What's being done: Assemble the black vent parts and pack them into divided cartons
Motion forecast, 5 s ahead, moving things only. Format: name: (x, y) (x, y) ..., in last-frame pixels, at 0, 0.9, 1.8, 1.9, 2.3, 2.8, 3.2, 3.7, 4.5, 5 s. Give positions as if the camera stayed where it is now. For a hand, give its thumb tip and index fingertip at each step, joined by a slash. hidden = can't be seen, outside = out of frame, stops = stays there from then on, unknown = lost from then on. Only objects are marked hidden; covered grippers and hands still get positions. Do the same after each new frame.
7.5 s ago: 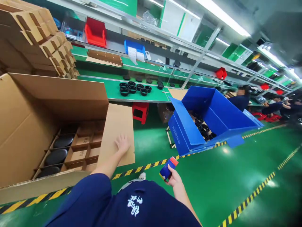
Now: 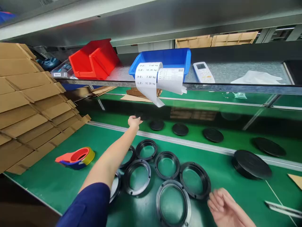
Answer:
black round louvered vent cover: hidden outside outside outside outside (203, 180) (203, 187) (212, 188) stops
black round louvered vent cover: (157, 125) (157, 125) (157, 125) (157, 125) (157, 125) (157, 125) (157, 125) (157, 125) (153, 173) (163, 184)
black flanged vent ring: (173, 203) hidden hidden hidden hidden (176, 197) (176, 202) (176, 213) stops
left hand: (141, 116)/(139, 115) (159, 189)/(177, 192) (162, 189)/(179, 191) (162, 187)/(179, 190) (170, 204)/(184, 198) outside outside/(182, 222) (156, 183)/(159, 178) (138, 158)/(155, 156) (146, 161)/(166, 161)
right hand: (223, 195)/(221, 200) outside/(183, 198) outside/(187, 199) outside/(184, 199) outside/(180, 185) (194, 186)/(200, 163) (195, 174)/(197, 159) (153, 124)/(151, 128) (164, 179)/(168, 179) (170, 189)/(164, 174)

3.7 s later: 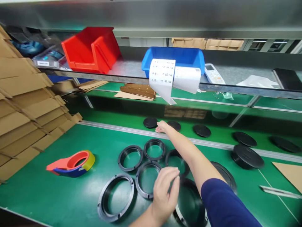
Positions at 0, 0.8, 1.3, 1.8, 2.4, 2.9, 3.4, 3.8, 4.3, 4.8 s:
black round louvered vent cover: (151, 122) (171, 163) (175, 173) (174, 174) (177, 176) (178, 174) (178, 173) (177, 168) (182, 187) (184, 187)
left hand: (176, 180)/(181, 174) (155, 157)/(170, 154) (162, 159)/(180, 158) (159, 159)/(183, 163) (166, 162)/(186, 166) (163, 161)/(182, 162) (162, 160)/(185, 166) (160, 158)/(183, 166) (174, 171)/(189, 168) (172, 170)/(191, 171)
right hand: (156, 123)/(154, 127) (186, 175)/(186, 175) (192, 183)/(179, 171) (208, 177)/(186, 166) (175, 224)/(177, 170) (191, 196)/(181, 175) (185, 197)/(182, 180) (190, 225)/(188, 225) outside/(182, 172) (177, 225)/(181, 175)

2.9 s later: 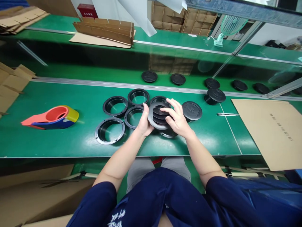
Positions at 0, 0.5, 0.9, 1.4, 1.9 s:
black round louvered vent cover: (159, 116) (159, 115) (159, 113) (162, 123) (164, 123)
left hand: (144, 103)/(161, 103) (143, 103)/(163, 106) (141, 101)/(162, 105) (153, 107)/(167, 106) (152, 107)/(168, 108)
right hand: (166, 119)/(160, 111) (162, 121)/(160, 113) (162, 128)/(162, 131) (156, 141)/(160, 106) (157, 138)/(160, 111)

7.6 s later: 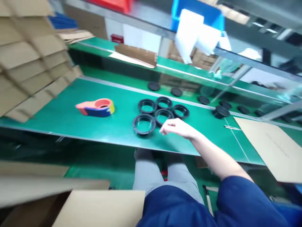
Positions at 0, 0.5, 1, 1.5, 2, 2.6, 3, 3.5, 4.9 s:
black round louvered vent cover: (154, 86) (154, 86) (156, 80) (173, 115) (184, 122) (185, 126) (180, 107) (193, 113) (193, 113)
black round louvered vent cover: (176, 92) (176, 92) (176, 92) (176, 92) (176, 92) (176, 92) (176, 92) (176, 92) (172, 118)
right hand: (164, 125)/(164, 131) (158, 86)/(157, 87) (159, 84)/(162, 87) (185, 114)/(179, 107) (201, 110)/(182, 113) (184, 141)/(183, 116) (176, 112)/(177, 98) (188, 109)/(189, 99) (184, 117)/(176, 112)

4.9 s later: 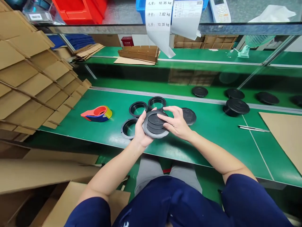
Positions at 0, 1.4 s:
left hand: (145, 111)/(156, 109) (160, 152)/(161, 138)
right hand: (162, 124)/(157, 117) (157, 141)/(158, 117)

